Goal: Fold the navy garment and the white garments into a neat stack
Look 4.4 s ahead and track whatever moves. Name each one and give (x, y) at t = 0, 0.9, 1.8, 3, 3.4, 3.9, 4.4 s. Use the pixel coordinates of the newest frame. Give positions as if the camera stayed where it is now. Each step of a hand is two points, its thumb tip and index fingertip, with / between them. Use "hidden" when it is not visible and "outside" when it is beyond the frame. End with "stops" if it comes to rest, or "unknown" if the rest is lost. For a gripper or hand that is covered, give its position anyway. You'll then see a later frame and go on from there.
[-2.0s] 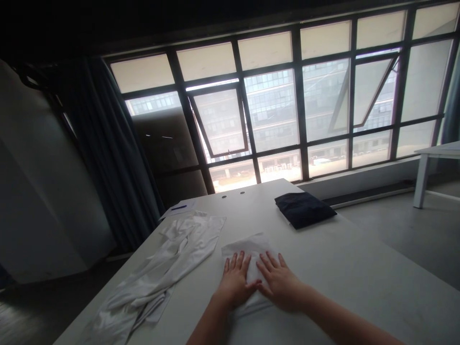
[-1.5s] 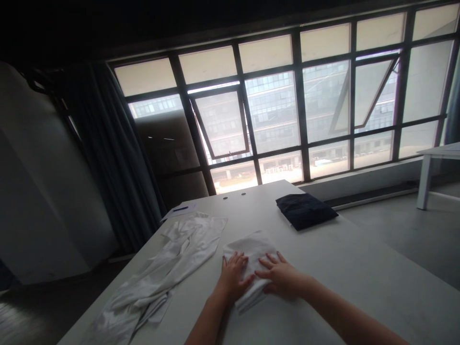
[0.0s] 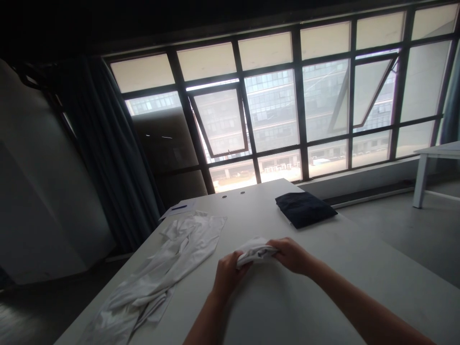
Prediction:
folded white garment: (255, 252) (252, 261) (268, 250) (295, 260) (294, 189) (299, 202) (299, 202)
left hand: (249, 262)/(245, 259) (239, 262)/(237, 274) (240, 279)/(248, 263) (239, 257)/(242, 256) (246, 263)/(249, 259) (247, 266)/(252, 261) (210, 246)/(211, 242)
right hand: (274, 254)/(270, 257) (263, 274)/(260, 262) (265, 280)/(263, 267) (299, 230)/(305, 235) (307, 179)/(308, 179) (296, 234)/(297, 222) (264, 259)/(263, 248)

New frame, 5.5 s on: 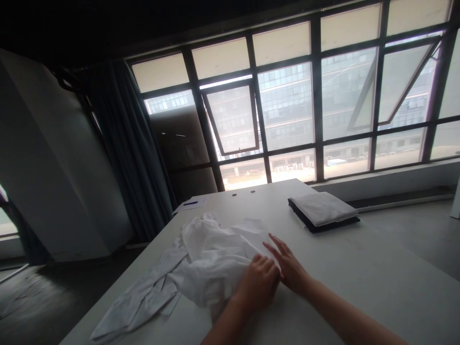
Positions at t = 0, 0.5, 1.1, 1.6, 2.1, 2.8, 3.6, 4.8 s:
white long-sleeved shirt: (219, 261) (244, 248) (260, 258) (263, 264) (270, 248) (280, 291) (279, 301) (264, 287)
left hand: (280, 275)/(279, 279) (249, 267)/(252, 251) (221, 235)/(214, 239) (267, 326)/(265, 276) (246, 247)/(242, 260) (214, 236)/(207, 234) (235, 274)/(239, 260) (221, 240)/(222, 235)
right hand: (271, 266)/(264, 247) (294, 234)/(289, 236) (309, 211)/(311, 213) (287, 272)/(287, 256) (304, 248)/(300, 253) (318, 238)/(316, 232) (311, 273)/(320, 274) (262, 230)/(257, 217)

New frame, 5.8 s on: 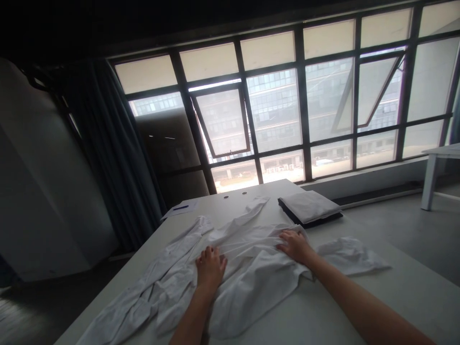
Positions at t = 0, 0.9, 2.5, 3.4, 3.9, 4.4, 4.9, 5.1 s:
white long-sleeved shirt: (252, 268) (258, 263) (248, 263) (246, 272) (251, 278) (248, 268) stops
left hand: (225, 257)/(221, 250) (239, 260)/(243, 261) (269, 302)/(271, 289) (290, 314)/(287, 303) outside/(303, 343) (260, 281)/(252, 258) unknown
right hand: (279, 246)/(279, 237) (302, 247)/(306, 249) (293, 246)/(293, 237) (291, 253)/(294, 249) (290, 256)/(291, 251) (304, 246)/(312, 246) (295, 223)/(292, 223) (294, 227)/(296, 230)

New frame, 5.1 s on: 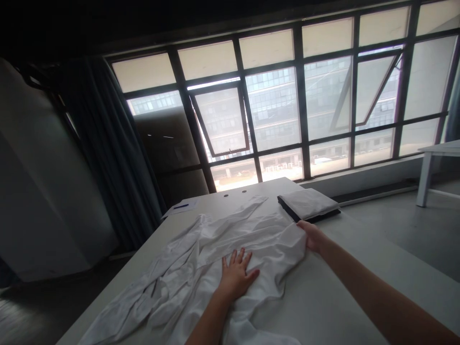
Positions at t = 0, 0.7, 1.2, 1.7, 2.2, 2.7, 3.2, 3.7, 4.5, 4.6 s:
white long-sleeved shirt: (248, 261) (240, 261) (235, 262) (234, 262) (251, 263) (244, 264) (248, 274) (256, 271) (266, 278) (268, 279)
left hand: (258, 270)/(251, 253) (276, 285)/(275, 285) (259, 260)/(259, 268) (265, 279)/(264, 283) (294, 312)/(290, 291) (283, 294)/(282, 270) outside/(320, 335) (228, 266)/(221, 253) (237, 269)/(230, 255) (233, 265)/(228, 251)
right hand: (293, 222)/(295, 226) (292, 224)/(287, 213) (271, 262)/(265, 254) (305, 223)/(296, 222) (300, 228)/(299, 226) (273, 258)/(271, 246) (276, 255)/(275, 244) (279, 259)/(278, 244) (289, 250)/(288, 238) (297, 242)/(297, 231)

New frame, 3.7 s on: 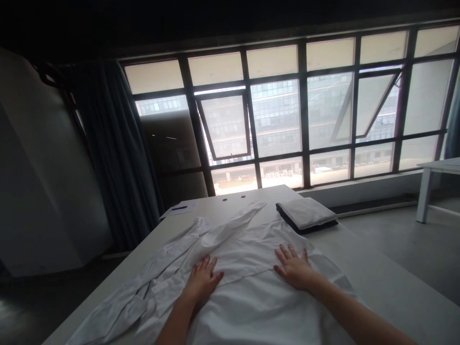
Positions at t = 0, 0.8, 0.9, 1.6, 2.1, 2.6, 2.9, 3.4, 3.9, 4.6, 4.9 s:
white long-sleeved shirt: (252, 278) (261, 286) (263, 287) (269, 289) (270, 289) (257, 282) (250, 282) (256, 279) (254, 275) (257, 267) (260, 268)
left hand: (224, 272)/(217, 258) (232, 275)/(226, 260) (229, 271)/(224, 257) (218, 271)/(220, 263) (234, 299)/(225, 277) (219, 274)/(217, 260) unknown
right hand: (275, 267)/(274, 252) (285, 258)/(285, 246) (293, 250)/(293, 240) (321, 265)/(318, 251) (329, 263)/(322, 255) (307, 242)/(302, 236) (270, 264)/(265, 255) (299, 239)/(305, 237) (295, 234)/(283, 226) (280, 270)/(278, 253) (302, 263)/(300, 248)

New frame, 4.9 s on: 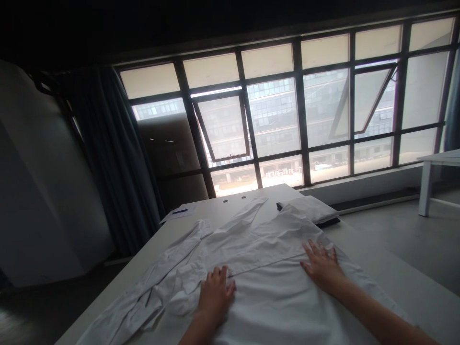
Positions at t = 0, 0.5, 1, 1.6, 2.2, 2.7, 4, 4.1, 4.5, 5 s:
left hand: (231, 281)/(227, 269) (228, 282)/(224, 266) (257, 313)/(255, 281) (214, 318)/(214, 307) (232, 326)/(232, 331) (216, 318)/(221, 308) (212, 302)/(213, 313) (211, 303)/(210, 313) (201, 292)/(202, 295) (200, 298)/(199, 296)
right hand: (304, 263)/(302, 248) (284, 263)/(287, 249) (264, 298)/(258, 274) (327, 268)/(323, 255) (275, 303)/(268, 300) unknown

